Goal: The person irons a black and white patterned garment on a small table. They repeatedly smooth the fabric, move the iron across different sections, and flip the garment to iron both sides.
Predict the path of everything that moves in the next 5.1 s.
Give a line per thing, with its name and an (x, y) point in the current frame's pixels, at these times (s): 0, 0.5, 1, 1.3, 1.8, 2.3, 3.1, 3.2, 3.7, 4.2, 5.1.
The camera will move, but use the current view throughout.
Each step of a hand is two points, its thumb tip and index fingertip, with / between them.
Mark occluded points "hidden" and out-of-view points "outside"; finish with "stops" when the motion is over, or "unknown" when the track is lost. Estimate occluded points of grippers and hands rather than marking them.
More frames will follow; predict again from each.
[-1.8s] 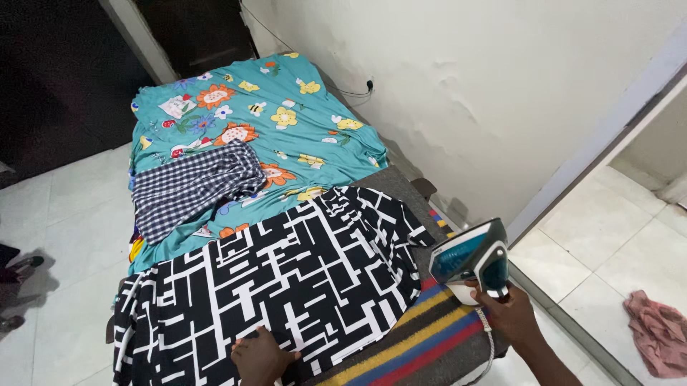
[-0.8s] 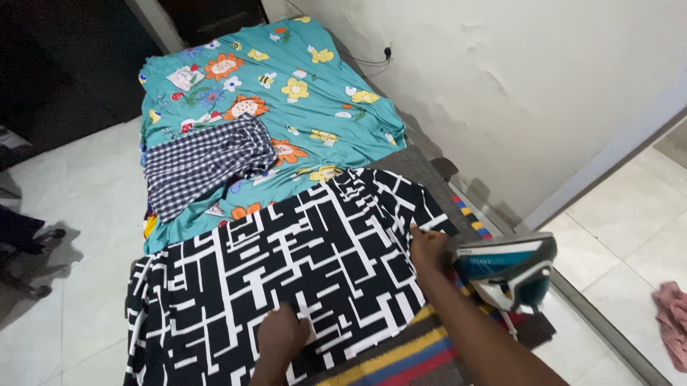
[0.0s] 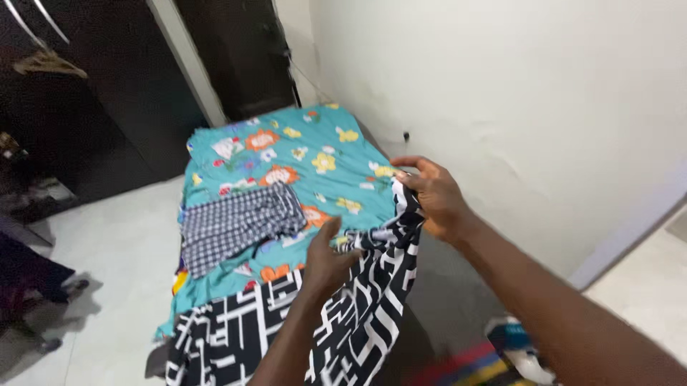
black and white patterned garment: (322, 311) (332, 216) (336, 145) (350, 104) (359, 77) (360, 115) (299, 195) (281, 152) (267, 153) (308, 321) (317, 360)
left hand: (362, 255)/(342, 223) (369, 111)/(356, 96) (320, 32)/(322, 9) (245, 69)/(246, 63) outside (23, 67)/(12, 77) (69, 62)/(82, 54) outside outside/(9, 189) outside outside
right hand: (399, 178)/(391, 170) (345, 34)/(362, 42) outside outside outside outside outside outside (547, 160)/(528, 161) (462, 323)/(459, 320) (441, 321)/(450, 320)

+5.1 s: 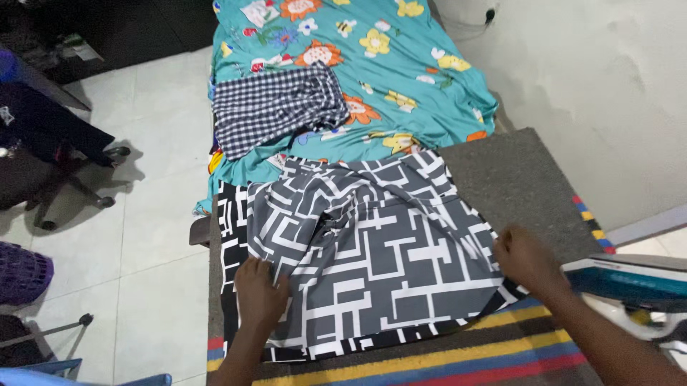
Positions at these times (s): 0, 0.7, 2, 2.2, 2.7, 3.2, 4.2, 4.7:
teal and white steam iron: (635, 295) (635, 295) (635, 295) (635, 295) (635, 295) (613, 261) (343, 284) (363, 290)
left hand: (283, 274)/(271, 267) (262, 246)/(247, 242) (270, 313)/(249, 317) (261, 319)/(254, 324) (265, 344)/(256, 331) (265, 298)/(212, 301) (245, 271)/(238, 276) (254, 271)/(242, 270)
right hand: (495, 242)/(504, 243) (460, 195)/(472, 202) (513, 316)/(492, 281) (517, 316)/(500, 297) (543, 324)/(547, 311) (591, 294)/(608, 291) (321, 287)/(338, 275) (335, 270)/(351, 267)

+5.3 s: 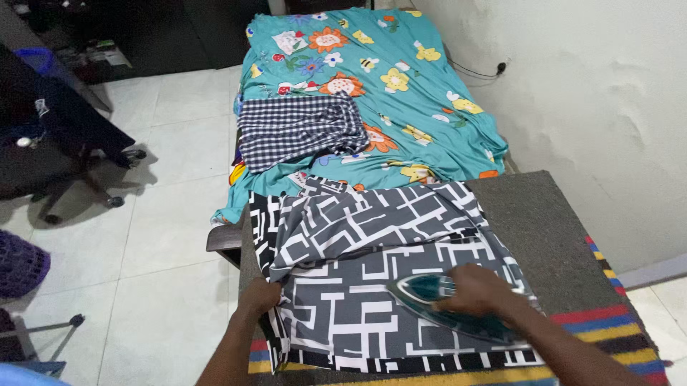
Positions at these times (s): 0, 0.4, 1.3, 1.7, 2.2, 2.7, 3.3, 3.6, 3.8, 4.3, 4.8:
teal and white steam iron: (456, 308) (368, 299) (394, 322) (535, 311) (519, 318) (514, 322) (510, 334) (483, 310) (463, 312) (383, 300) (344, 329)
black and white patterned garment: (386, 277) (399, 271) (402, 281) (401, 281) (401, 281) (401, 281) (401, 281) (401, 281) (401, 281) (398, 273) (398, 272)
left hand: (281, 284)/(270, 288) (288, 291)/(277, 287) (326, 321)/(306, 297) (332, 337)/(300, 285) (329, 337)/(298, 283) (329, 341)/(297, 286) (332, 339)/(300, 286) (330, 340)/(300, 285) (332, 336)/(307, 300) (279, 318)/(255, 313) (292, 292)/(289, 282)
right hand: (434, 306)/(450, 285) (350, 304)/(367, 292) (364, 303)/(380, 301) (502, 273)/(517, 294) (485, 295)/(503, 300) (491, 327)/(499, 303) (482, 346)/(484, 315) (448, 299)/(473, 288) (436, 317)/(451, 297) (358, 294)/(380, 287) (320, 340)/(341, 318)

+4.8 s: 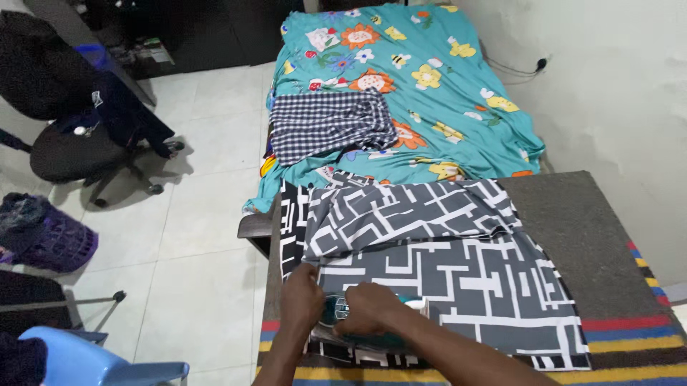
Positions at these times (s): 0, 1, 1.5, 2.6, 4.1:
teal and white steam iron: (365, 320) (532, 328) (550, 296) (501, 293) (533, 304)
left hand: (315, 281)/(313, 271) (365, 329)/(342, 268) (365, 330)/(342, 268) (368, 333)/(343, 267) (371, 337)/(345, 273)
right hand: (341, 329)/(362, 310) (509, 315)/(529, 316) (524, 265)/(542, 281) (478, 280)/(497, 279) (510, 284)/(531, 283)

